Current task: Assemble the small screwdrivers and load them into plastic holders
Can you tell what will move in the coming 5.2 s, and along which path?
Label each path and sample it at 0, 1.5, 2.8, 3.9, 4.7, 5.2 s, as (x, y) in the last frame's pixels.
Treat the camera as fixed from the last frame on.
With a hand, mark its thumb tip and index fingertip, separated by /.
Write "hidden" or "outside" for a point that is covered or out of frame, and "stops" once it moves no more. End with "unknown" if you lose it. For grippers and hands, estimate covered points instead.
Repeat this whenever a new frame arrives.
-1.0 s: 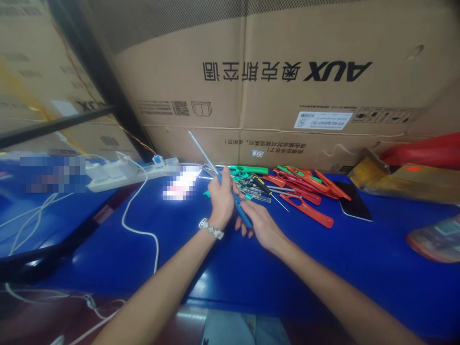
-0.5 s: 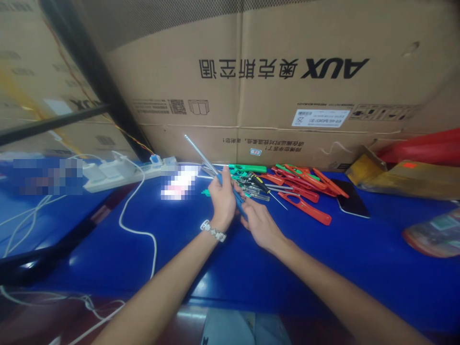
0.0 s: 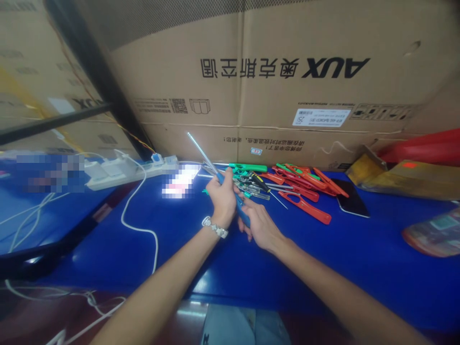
blue utility lighter with metal nozzle: (233, 194) (238, 185) (232, 185) (223, 194) (232, 201) (232, 204)
left hand: (233, 164)/(230, 180) (244, 170)/(241, 189) (242, 173)/(236, 188) (224, 197)/(222, 201) (234, 205)/(227, 211) (233, 207)/(228, 212)
right hand: (241, 208)/(234, 213) (241, 206)/(241, 200) (227, 227)/(241, 240) (241, 193)/(242, 192) (270, 168)/(272, 173) (265, 172)/(271, 180)

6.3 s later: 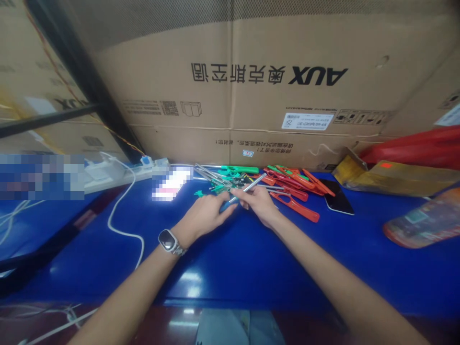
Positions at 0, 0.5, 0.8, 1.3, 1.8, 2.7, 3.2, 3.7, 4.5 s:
blue utility lighter with metal nozzle: (229, 202) (225, 206) (227, 205) (232, 197) (239, 191) (213, 210) (223, 212) stops
left hand: (234, 207)/(231, 202) (232, 211)/(229, 188) (231, 207)/(230, 187) (234, 208)/(228, 189) (239, 203)/(234, 205) (226, 201)/(222, 209) (234, 220)/(237, 211) (224, 194)/(228, 195) (228, 181)/(231, 185)
right hand: (229, 195)/(238, 200) (222, 200)/(231, 204) (222, 203)/(229, 204) (235, 189)/(239, 197) (243, 183)/(245, 191) (232, 212)/(228, 207) (244, 208)/(237, 199) (256, 189)/(257, 187) (241, 185)/(244, 182)

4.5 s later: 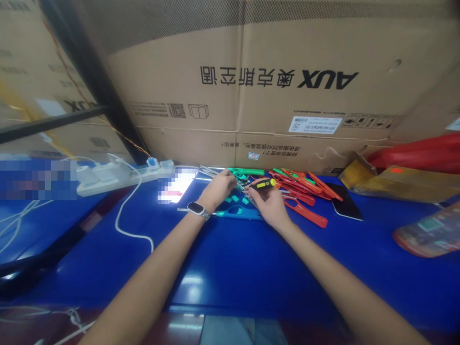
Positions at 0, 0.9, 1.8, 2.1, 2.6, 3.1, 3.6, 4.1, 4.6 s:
blue utility lighter with metal nozzle: (223, 214) (223, 214) (223, 214) (223, 214) (223, 214) (229, 213) (214, 214) stops
black and yellow screwdriver: (259, 185) (271, 182) (274, 183) (275, 182) (277, 182) (287, 179) (275, 185) (271, 188) (267, 187)
left hand: (234, 184)/(237, 187) (239, 199)/(237, 192) (242, 198)/(241, 201) (243, 199)/(241, 201) (244, 198)/(244, 200) (265, 221)/(263, 210) (248, 217)/(245, 209) stops
right hand: (249, 188)/(252, 185) (261, 185)/(264, 183) (262, 185)/(265, 184) (263, 184)/(265, 185) (263, 181)/(266, 185) (275, 176)/(281, 179) (264, 184)/(268, 184) (261, 187)/(264, 186) (259, 187)/(263, 187)

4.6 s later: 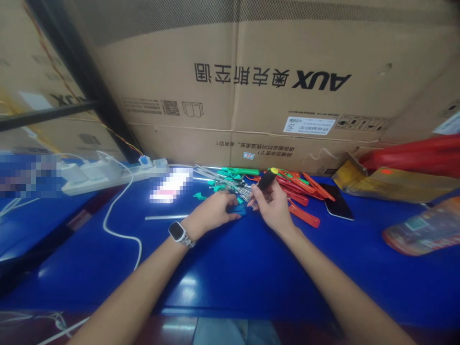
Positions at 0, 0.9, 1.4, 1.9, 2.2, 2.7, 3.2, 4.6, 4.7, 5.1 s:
black and yellow screwdriver: (259, 188) (270, 181) (261, 183) (256, 184) (252, 183) (252, 182) (250, 185) (247, 184) (249, 184) (252, 187)
left hand: (241, 217)/(237, 209) (245, 205)/(246, 207) (240, 218)/(237, 203) (239, 216)/(237, 210) (239, 215)/(238, 209) (239, 216)/(238, 209) (249, 200)/(247, 198) (246, 200)/(246, 201) (247, 200)/(248, 201) (250, 204)/(245, 200)
right hand: (252, 188)/(257, 187) (261, 180)/(264, 180) (254, 183)/(259, 181) (246, 186)/(252, 182) (242, 187)/(249, 184) (239, 186)/(246, 181) (239, 185)/(252, 189) (244, 196)/(247, 192) (245, 195)/(243, 188) (244, 190)/(253, 195)

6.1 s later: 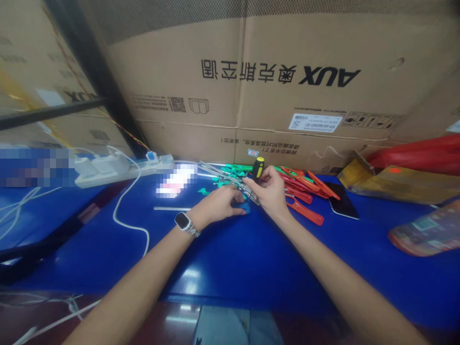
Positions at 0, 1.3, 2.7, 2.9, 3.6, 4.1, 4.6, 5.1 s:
blue utility lighter with metal nozzle: (209, 208) (209, 209) (207, 208) (205, 211) (211, 208) (229, 185) (238, 160) (235, 163)
black and yellow screwdriver: (254, 179) (256, 184) (250, 183) (255, 182) (267, 202) (273, 212) stops
left hand: (246, 213)/(242, 206) (246, 213)/(242, 210) (244, 212)/(240, 208) (244, 214)/(241, 207) (238, 214)/(238, 206) (250, 195)/(258, 185) (250, 167)/(253, 162) (240, 162)/(245, 161)
right hand: (244, 178)/(260, 180) (246, 186)/(256, 187) (243, 189)/(249, 188) (244, 185)/(256, 184) (260, 198)/(269, 208) (251, 196)/(249, 185) (254, 169)/(253, 162) (259, 170)/(259, 162)

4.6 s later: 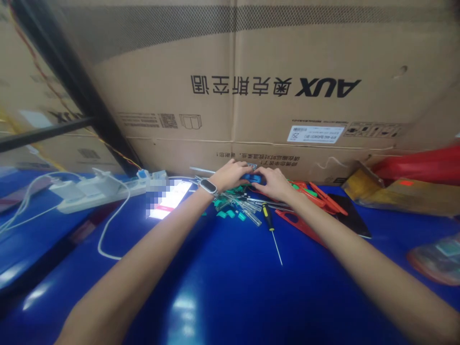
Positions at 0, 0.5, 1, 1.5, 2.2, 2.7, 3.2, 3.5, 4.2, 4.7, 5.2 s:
red plastic lighter shell half: hidden hidden hidden hidden (281, 193) (246, 226) (231, 240) stops
metal nozzle tube with white wire: hidden hidden hidden hidden hidden hidden hidden hidden (201, 181) (190, 176) (187, 176)
left hand: (249, 182)/(251, 176) (238, 177)/(243, 175) (231, 217)/(235, 216) (258, 200)/(261, 202) (270, 191)/(270, 193) (242, 238)/(242, 222) (222, 215)/(223, 215) (207, 192)/(215, 191) (215, 186)/(221, 183) (213, 178)/(223, 175) (218, 178)/(228, 173)
right hand: (253, 183)/(252, 176) (259, 184)/(258, 175) (246, 214)/(248, 214) (288, 211)/(285, 211) (286, 204)/(289, 197) (255, 224)/(253, 222) (250, 211)/(249, 211) (244, 210)/(245, 210) (247, 205)/(246, 209) (249, 199)/(249, 200) (240, 213)/(238, 198)

